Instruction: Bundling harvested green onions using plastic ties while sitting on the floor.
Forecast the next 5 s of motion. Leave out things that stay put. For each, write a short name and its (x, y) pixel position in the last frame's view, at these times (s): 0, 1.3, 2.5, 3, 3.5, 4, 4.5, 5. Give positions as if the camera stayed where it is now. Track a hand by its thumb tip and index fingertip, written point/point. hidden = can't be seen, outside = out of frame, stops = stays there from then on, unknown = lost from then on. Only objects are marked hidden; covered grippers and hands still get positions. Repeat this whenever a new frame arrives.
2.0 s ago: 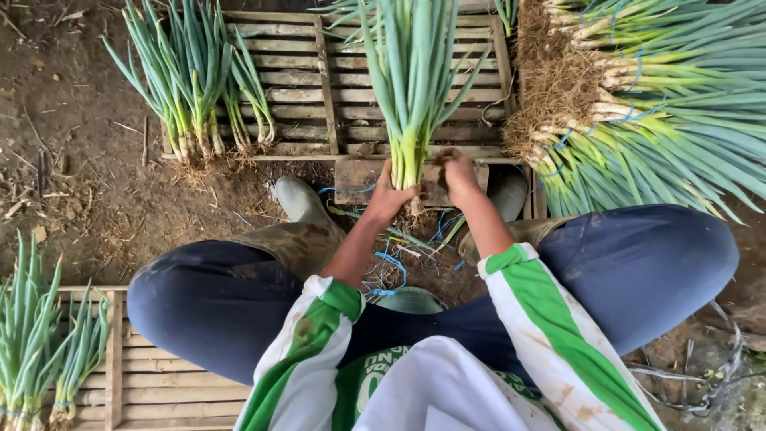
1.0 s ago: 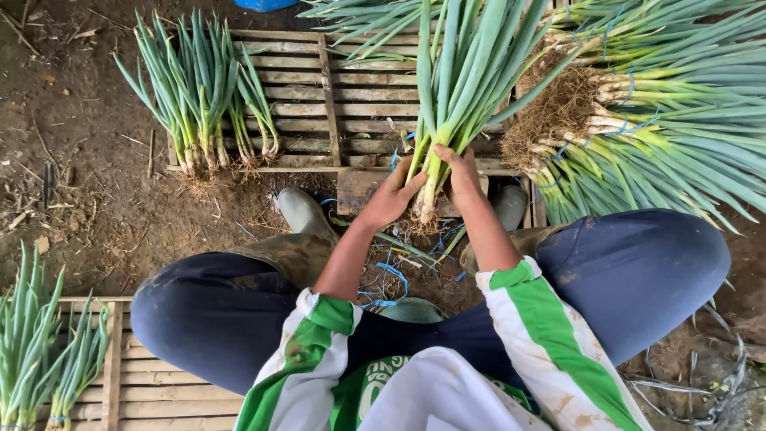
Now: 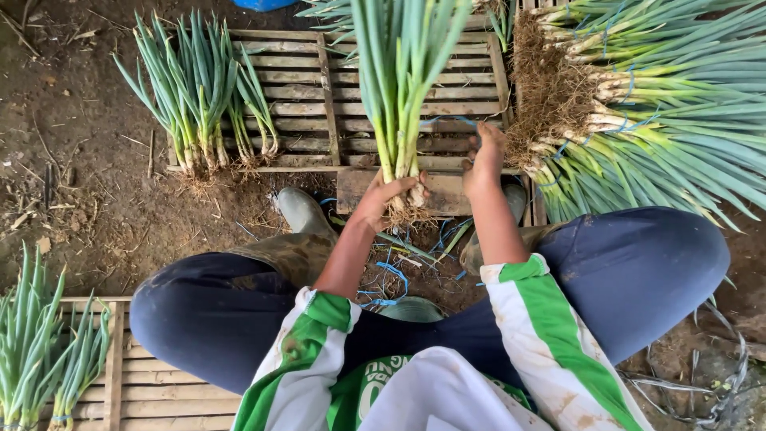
bunch of green onions: (399, 96) (461, 97) (451, 95) (448, 93) (455, 99) (461, 99) (426, 98) (404, 97)
blue plastic tie: (445, 119) (407, 154) (381, 147) (382, 146) (379, 144) (381, 156) (366, 167) (377, 162)
left hand: (426, 182)/(414, 160) (339, 144)/(332, 143) (435, 171)/(421, 143) (425, 189)/(393, 154) (433, 197)/(417, 166) (433, 199)/(415, 170) (430, 193)/(419, 184) (429, 183)/(420, 179)
right hand: (484, 120)/(487, 125) (414, 142)/(442, 146) (443, 141)/(439, 133) (430, 154)/(447, 141) (410, 163)/(437, 132) (398, 165)/(433, 130) (408, 134)/(403, 122) (429, 149)/(423, 145)

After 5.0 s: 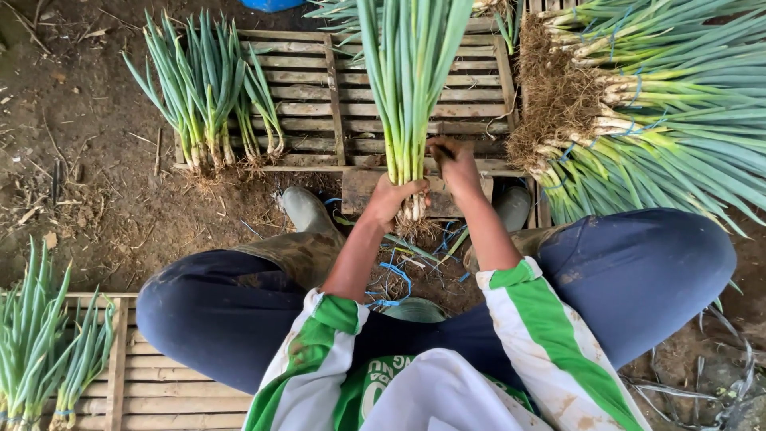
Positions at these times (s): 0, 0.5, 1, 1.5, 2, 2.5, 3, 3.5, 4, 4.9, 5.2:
bunch of green onions: (408, 96) (469, 111) (469, 115) (434, 107) (409, 101) (407, 90) (422, 116) (423, 132) (427, 123) stops
blue plastic tie: (381, 161) (390, 157) (386, 182) (372, 169) (359, 166) (361, 165) (383, 170) (388, 184) (394, 187) (408, 189) (406, 188)
left hand: (432, 182)/(423, 179) (431, 203)/(410, 156) (432, 203)/(418, 149) (427, 190)/(419, 191) (409, 184)/(402, 188) (413, 180)/(404, 178) (418, 189)/(410, 194) (423, 203)/(408, 201) (424, 202)/(399, 187) (424, 209)/(405, 193) (406, 201)/(404, 192)
right hand: (433, 149)/(427, 144) (419, 156)/(419, 141) (422, 169)/(432, 142) (426, 177)/(426, 169) (428, 181)/(425, 173) (410, 172)/(413, 172) (429, 177)/(426, 174) (423, 194)/(422, 193) (422, 191)/(421, 190) (420, 196)/(416, 196) (420, 194)/(414, 195)

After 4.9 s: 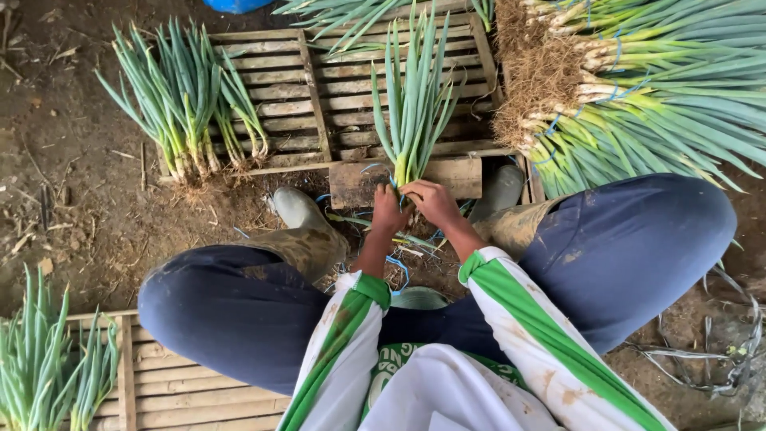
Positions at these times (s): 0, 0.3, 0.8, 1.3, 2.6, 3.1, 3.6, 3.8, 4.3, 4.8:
bunch of green onions: (413, 117) (409, 121) (409, 120) (407, 118) (400, 121) (393, 116) stops
blue plastic tie: (395, 186) (392, 185) (389, 173) (386, 171) (388, 207) (416, 187) (417, 177) (415, 171) (416, 169) (402, 204)
left hand: (413, 204)/(393, 189) (394, 197)/(392, 188) (397, 196)/(395, 190) (398, 193)/(398, 184) (395, 191)/(408, 175) (401, 190)/(404, 178) (403, 188)/(405, 185) (405, 187)/(403, 186) (405, 190)/(406, 184) (406, 185)/(405, 180)
right hand: (406, 191)/(403, 192) (406, 190)/(400, 191) (409, 187)/(403, 187) (410, 185)/(404, 180) (412, 183)/(406, 177) (413, 182)/(408, 176) (414, 176)/(415, 175) (415, 176)/(417, 173) (412, 175)/(416, 175) (412, 187)/(413, 180)

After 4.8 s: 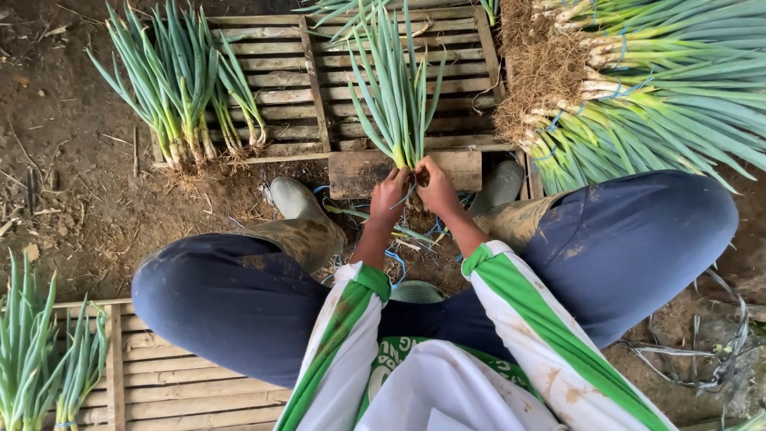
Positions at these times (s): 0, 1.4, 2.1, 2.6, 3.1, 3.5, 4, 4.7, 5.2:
blue plastic tie: (405, 196) (410, 180) (420, 173) (419, 170) (414, 178) (415, 175) (415, 179) (399, 183) (409, 181)
left hand: (409, 177)/(408, 172) (404, 177)/(410, 172) (405, 178)/(410, 166) (405, 179)/(408, 176) (392, 182)/(394, 182) (387, 191)/(392, 178) (394, 194)/(392, 171) (385, 174)/(385, 176) (393, 182)/(393, 189)
right hand: (416, 180)/(417, 172) (415, 177)/(415, 173) (431, 171)/(425, 168) (439, 169)/(432, 166) (435, 177)/(432, 175) (430, 166)/(425, 165) (424, 165)/(420, 165) (414, 178)/(412, 174) (416, 175)/(411, 173)

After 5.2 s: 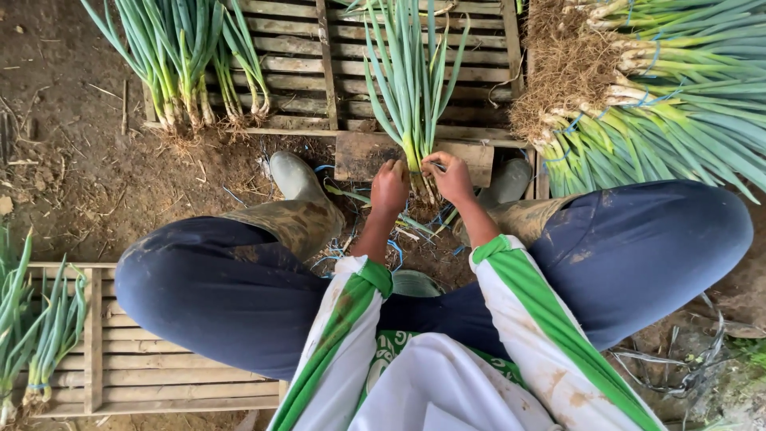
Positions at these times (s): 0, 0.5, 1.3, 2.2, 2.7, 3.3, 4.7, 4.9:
blue plastic tie: (419, 170) (425, 168) (431, 161) (425, 169) (431, 168) (424, 174) (412, 173) (412, 174)
right hand: (427, 165)/(422, 163) (426, 165)/(428, 160) (429, 161)/(433, 156) (435, 159)/(437, 151) (450, 148)/(450, 135) (435, 178)/(430, 176) (420, 171)/(416, 168) (420, 169)/(416, 166)

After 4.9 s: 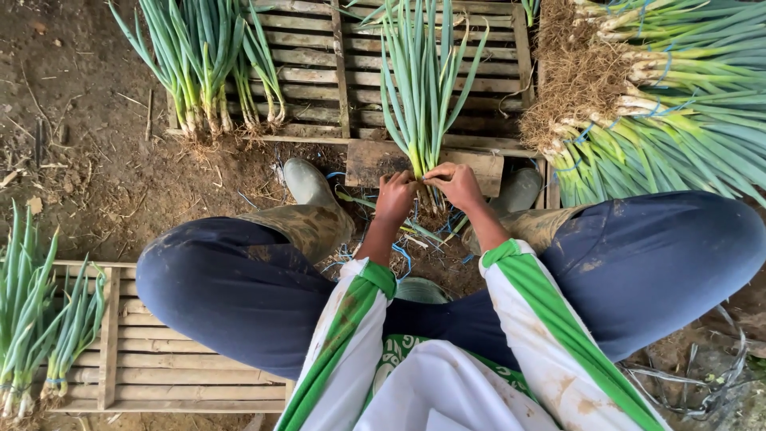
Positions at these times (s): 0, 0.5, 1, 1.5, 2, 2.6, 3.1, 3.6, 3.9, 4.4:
blue plastic tie: (421, 181) (421, 178) (422, 177) (420, 172) (421, 175) (420, 175) (431, 172) (429, 170) (429, 170) (434, 166)
left hand: (417, 186)/(417, 189) (417, 181)/(419, 183) (410, 180)/(411, 176) (408, 174)/(410, 171) (408, 174)/(407, 172) (409, 174)/(409, 176) (426, 169)/(428, 165) (420, 169)/(425, 165) (421, 172)/(421, 165) (423, 175)/(424, 170)

